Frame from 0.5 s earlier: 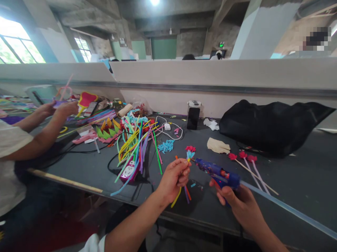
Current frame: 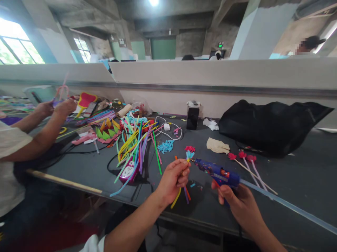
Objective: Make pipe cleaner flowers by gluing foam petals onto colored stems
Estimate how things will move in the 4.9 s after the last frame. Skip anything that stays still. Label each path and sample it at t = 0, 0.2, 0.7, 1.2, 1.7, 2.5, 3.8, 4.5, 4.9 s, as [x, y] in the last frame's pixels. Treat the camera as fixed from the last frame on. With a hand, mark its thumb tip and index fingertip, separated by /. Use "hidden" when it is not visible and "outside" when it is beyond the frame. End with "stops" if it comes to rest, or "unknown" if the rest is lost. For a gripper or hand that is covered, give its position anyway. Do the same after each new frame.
yellow pipe cleaner flower with blue petals: [183, 176] [183, 176] [183, 176] [180, 174] [179, 173] [181, 177] [187, 180] [188, 182] [188, 183]
blue hot glue gun: [222, 176] [221, 175] [221, 175] [224, 180] [221, 185] stops
small blue foam petal: [193, 185] [193, 185] [193, 185] [193, 185] [193, 185] hidden [212, 169] [203, 172] [203, 173]
left hand: [188, 162]/[189, 167] [189, 163]/[190, 167] [188, 162]/[189, 167] [184, 160]/[184, 164] [185, 160]/[185, 164] [186, 163]/[188, 167] [193, 166]/[192, 171] [195, 169]/[194, 174] [197, 171]/[195, 175]
right hand: [219, 184]/[216, 190] [219, 184]/[216, 190] [217, 183]/[215, 189] [218, 186]/[221, 178] [225, 190]/[226, 180] [197, 178]/[194, 180] [214, 167]/[212, 168] [208, 172]/[205, 173] [208, 174]/[203, 173]

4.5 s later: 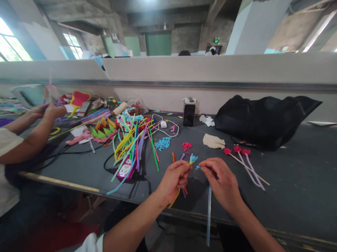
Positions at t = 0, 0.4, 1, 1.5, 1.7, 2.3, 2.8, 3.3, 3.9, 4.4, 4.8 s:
yellow pipe cleaner flower with blue petals: [184, 177] [184, 178] [185, 180] [186, 180] [186, 180] [186, 181] [186, 180] [186, 178] [184, 175] [183, 173] [180, 171]
left hand: [191, 165]/[190, 169] [192, 167]/[191, 170] [193, 168]/[192, 171] [194, 169]/[193, 172] [195, 170]/[193, 173] [195, 173]/[193, 173] [194, 170]/[194, 173] [193, 166]/[193, 171] [190, 164]/[190, 169] [187, 161]/[189, 166] [184, 158]/[185, 163]
right hand: [204, 167]/[200, 168] [204, 168]/[198, 168] [204, 168]/[204, 168] [205, 168]/[204, 170] [205, 168]/[205, 171] [206, 169]/[205, 171] [204, 167]/[206, 164] [198, 173]/[196, 159] [213, 168]/[209, 169] [248, 161]/[241, 163] [256, 158]/[251, 158]

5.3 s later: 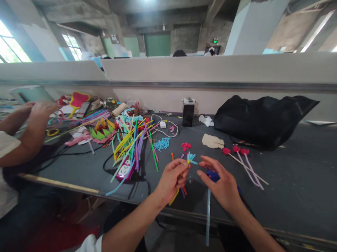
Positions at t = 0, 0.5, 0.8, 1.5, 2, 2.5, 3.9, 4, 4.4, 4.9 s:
yellow pipe cleaner flower with blue petals: [183, 176] [184, 177] [184, 178] [185, 179] stops
left hand: [189, 163]/[188, 168] [191, 165]/[189, 170] [191, 166]/[190, 170] [194, 168]/[191, 172] [194, 170]/[192, 174] [196, 172]/[194, 175] [196, 172]/[194, 176] [196, 172]/[194, 176] [196, 174]/[194, 177] [194, 169]/[194, 174]
right hand: [201, 172]/[202, 159] [201, 169]/[200, 165] [201, 169]/[200, 169] [201, 170]/[199, 166] [202, 170]/[200, 170] [203, 169]/[202, 171] [206, 168]/[204, 169] [206, 168]/[204, 169] [205, 169]/[204, 171] [211, 168]/[207, 161]

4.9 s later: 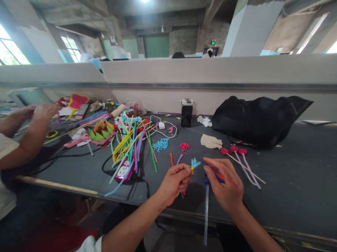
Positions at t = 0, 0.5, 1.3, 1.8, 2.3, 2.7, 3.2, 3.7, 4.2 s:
yellow pipe cleaner flower with blue petals: [185, 179] [179, 173] [171, 168] [166, 164] [167, 168] [172, 171] [173, 173] stops
blue hot glue gun: [214, 178] [214, 178] [214, 178] [214, 178] [214, 180] [217, 174] [208, 168] [208, 170] [208, 170]
left hand: [192, 169]/[192, 174] [184, 161]/[187, 166] [174, 155]/[177, 159] [168, 153]/[171, 154] [170, 154]/[171, 157] [176, 156]/[176, 159] [177, 158]/[179, 160] stops
right hand: [208, 168]/[204, 161] [207, 166]/[203, 165] [192, 175]/[189, 177] [189, 229]/[184, 223] [217, 186]/[216, 171] [220, 179]/[216, 173] [203, 179]/[200, 175] [201, 181]/[202, 178] [201, 180]/[204, 178]

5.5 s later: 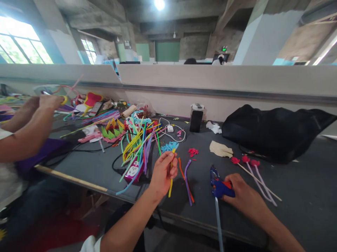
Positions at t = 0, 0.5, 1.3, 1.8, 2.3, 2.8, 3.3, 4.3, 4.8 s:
yellow pipe cleaner flower with blue petals: [172, 168] [168, 168] [179, 170] [184, 173] [193, 179] [198, 183] [200, 184] stops
left hand: [175, 154]/[176, 157] [170, 154]/[172, 157] [181, 157]/[182, 160] [187, 159]/[188, 162] [197, 165]/[198, 168] [202, 169]/[204, 174] [205, 171]/[205, 175] [207, 174]/[206, 178] [208, 175]/[205, 177]
right hand: [222, 192]/[225, 186] [198, 152]/[197, 153] [179, 143]/[179, 139] [207, 155]/[206, 153] [216, 166]/[214, 163] [214, 172]/[213, 171] stops

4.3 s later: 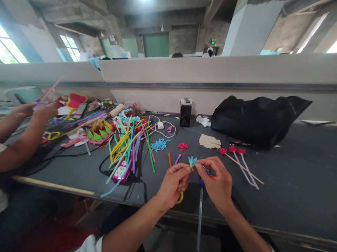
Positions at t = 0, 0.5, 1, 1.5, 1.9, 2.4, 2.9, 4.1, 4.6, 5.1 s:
yellow pipe cleaner flower with blue petals: [185, 181] [185, 180] [183, 179] [184, 181] [181, 180] [167, 172] [168, 174] [173, 174] [174, 177] [174, 181]
blue hot glue gun: [206, 182] [206, 182] [206, 182] [206, 182] [206, 182] [206, 182] [206, 182] [213, 175] [208, 177] [208, 176]
left hand: [191, 168]/[190, 172] [191, 169]/[190, 172] [189, 167]/[188, 170] [191, 169]/[190, 171] [185, 165]/[190, 170] [167, 154]/[173, 158] [169, 155]/[174, 159] [178, 159]/[179, 163] [180, 160]/[181, 165] [181, 161]/[181, 166]
right hand: [199, 164]/[198, 166] [198, 164]/[198, 166] [200, 168]/[200, 161] [199, 170]/[199, 166] [205, 150]/[203, 148] [167, 141]/[168, 138] [206, 168]/[206, 163] [213, 186]/[204, 180] [206, 190]/[201, 186] [205, 190]/[202, 186]

